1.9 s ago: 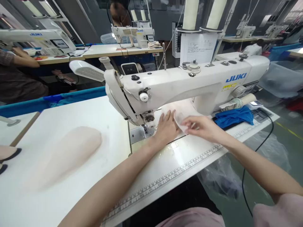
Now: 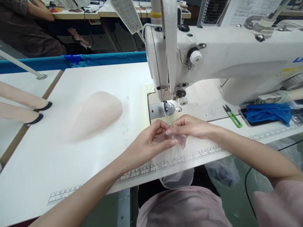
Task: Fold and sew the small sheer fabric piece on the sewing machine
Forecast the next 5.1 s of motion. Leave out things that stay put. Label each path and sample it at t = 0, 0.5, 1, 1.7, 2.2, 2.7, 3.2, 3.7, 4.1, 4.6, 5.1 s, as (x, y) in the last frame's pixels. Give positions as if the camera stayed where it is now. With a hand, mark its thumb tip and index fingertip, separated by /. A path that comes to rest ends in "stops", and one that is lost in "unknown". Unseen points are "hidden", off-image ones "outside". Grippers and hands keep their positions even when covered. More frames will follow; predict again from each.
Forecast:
small sheer pale pink fabric piece: (175, 158) (168, 146) (165, 137) (167, 137) (167, 136) (165, 140) (168, 135) (170, 131) (169, 129) (169, 127) (170, 126)
left hand: (175, 138)/(172, 134) (168, 125)/(165, 126) (162, 124)/(162, 126) (162, 125)/(162, 127) (163, 125)/(162, 127) (164, 126)/(165, 122) (164, 126)/(162, 127) (166, 130)/(170, 125) (165, 124)/(170, 117) (167, 124)/(169, 115) (167, 123)/(169, 113)
right hand: (166, 136)/(180, 138) (170, 125)/(171, 126) (169, 124)/(167, 121) (170, 125)/(167, 120) (169, 127)/(166, 124) (173, 131)/(168, 135) (169, 121)/(168, 124) (169, 119)/(166, 117) (174, 118)/(169, 112) (174, 116)/(172, 112) (175, 115)/(171, 110)

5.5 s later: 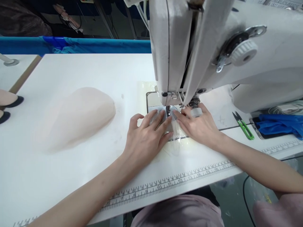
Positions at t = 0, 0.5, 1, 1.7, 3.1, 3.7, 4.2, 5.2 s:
small sheer pale pink fabric piece: (173, 129) (173, 132) (174, 131) (173, 125) (172, 121) (171, 121) (171, 123) (170, 121)
left hand: (170, 130)/(172, 117) (165, 145)/(165, 145) (165, 134)/(166, 138) (173, 128)/(169, 141) (166, 129)/(173, 121) (167, 125)/(170, 121) (166, 133)/(173, 126) (165, 126)/(171, 122)
right hand: (180, 119)/(175, 112) (187, 141)/(188, 145) (182, 140)/(182, 134) (182, 123)/(178, 125) (179, 120)/(176, 122) (178, 122)/(176, 126) (180, 129)/(174, 130) (180, 124)/(172, 125)

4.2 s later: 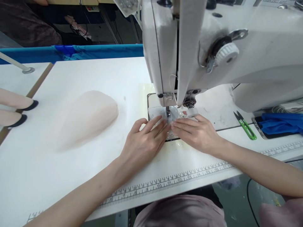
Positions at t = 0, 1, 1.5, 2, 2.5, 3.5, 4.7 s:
left hand: (165, 133)/(172, 126) (164, 126)/(170, 122) (163, 124)/(171, 120) (166, 125)/(167, 114) (163, 126)/(166, 123) (171, 134)/(171, 121) (167, 137)/(170, 133)
right hand: (179, 129)/(173, 130) (179, 124)/(172, 125) (179, 122)/(170, 123) (180, 121)/(172, 120) (181, 125)/(174, 131) (179, 122)/(173, 117) (174, 138)/(172, 128)

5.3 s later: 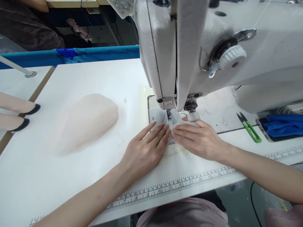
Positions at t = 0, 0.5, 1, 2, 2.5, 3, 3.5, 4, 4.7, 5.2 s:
small sheer pale pink fabric piece: (170, 126) (171, 125) (169, 123) (169, 122) (168, 121) (168, 119) (168, 118) (163, 129) (175, 148) (174, 148)
left hand: (166, 142)/(173, 132) (166, 139)/(173, 129) (164, 138)/(172, 129) (167, 136)/(171, 124) (167, 138)/(168, 128) (167, 132)/(168, 120) (166, 130)/(164, 115) (153, 126)/(150, 122) (170, 135)/(169, 143) (179, 148)/(166, 133)
right hand: (179, 136)/(174, 137) (179, 132)/(173, 133) (180, 131)/(172, 130) (181, 128)/(172, 125) (183, 128)/(173, 126) (184, 123)/(172, 120) (187, 122)/(174, 122) (183, 126)/(176, 124) (175, 136)/(173, 137) (171, 138)/(175, 136)

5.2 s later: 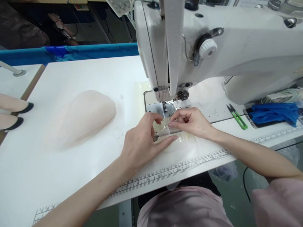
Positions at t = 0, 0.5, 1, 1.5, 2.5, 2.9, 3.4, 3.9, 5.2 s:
small sheer pale pink fabric piece: (170, 136) (166, 139) (169, 139) (169, 140) (170, 144) (170, 147) (181, 162) (171, 135) (171, 130)
left hand: (175, 135)/(163, 123) (163, 130)/(161, 128) (163, 129)/(162, 133) (164, 131)/(163, 134) (162, 132)/(162, 137) (164, 132)/(168, 127) (173, 141)/(174, 145) (166, 130)/(169, 128) (165, 128)/(170, 122)
right hand: (167, 127)/(170, 126) (170, 128)/(171, 127) (174, 128)/(170, 126) (174, 130)/(168, 129) (176, 128)/(167, 130) (176, 133)/(172, 138) (178, 138)/(176, 142) (172, 120)/(169, 122) (180, 119)/(171, 114)

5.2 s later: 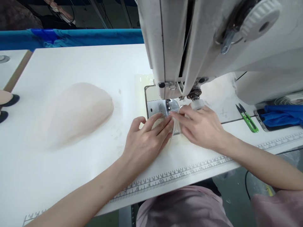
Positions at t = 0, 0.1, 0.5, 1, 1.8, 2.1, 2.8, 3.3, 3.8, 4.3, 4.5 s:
small sheer pale pink fabric piece: (174, 131) (174, 130) (174, 126) (173, 126) (174, 125) (174, 124) (173, 120) (176, 120) (174, 114) (173, 114) (175, 119)
left hand: (169, 129)/(174, 122) (167, 129)/(174, 120) (167, 129)/(175, 118) (169, 128)/(174, 117) (169, 128)/(174, 117) (170, 128)/(174, 117) (170, 125)/(172, 114) (174, 138)/(177, 121) (169, 116)/(172, 120) (171, 116)/(173, 123) (170, 128)/(175, 123)
right hand: (185, 119)/(175, 113) (183, 121)/(173, 112) (183, 117)/(175, 110) (182, 115)/(174, 108) (181, 116)/(175, 110) (182, 115)/(175, 109) (182, 113)/(176, 107) (184, 126)/(183, 130) (181, 118)/(176, 117) (178, 114)/(176, 115) (182, 119)/(179, 122)

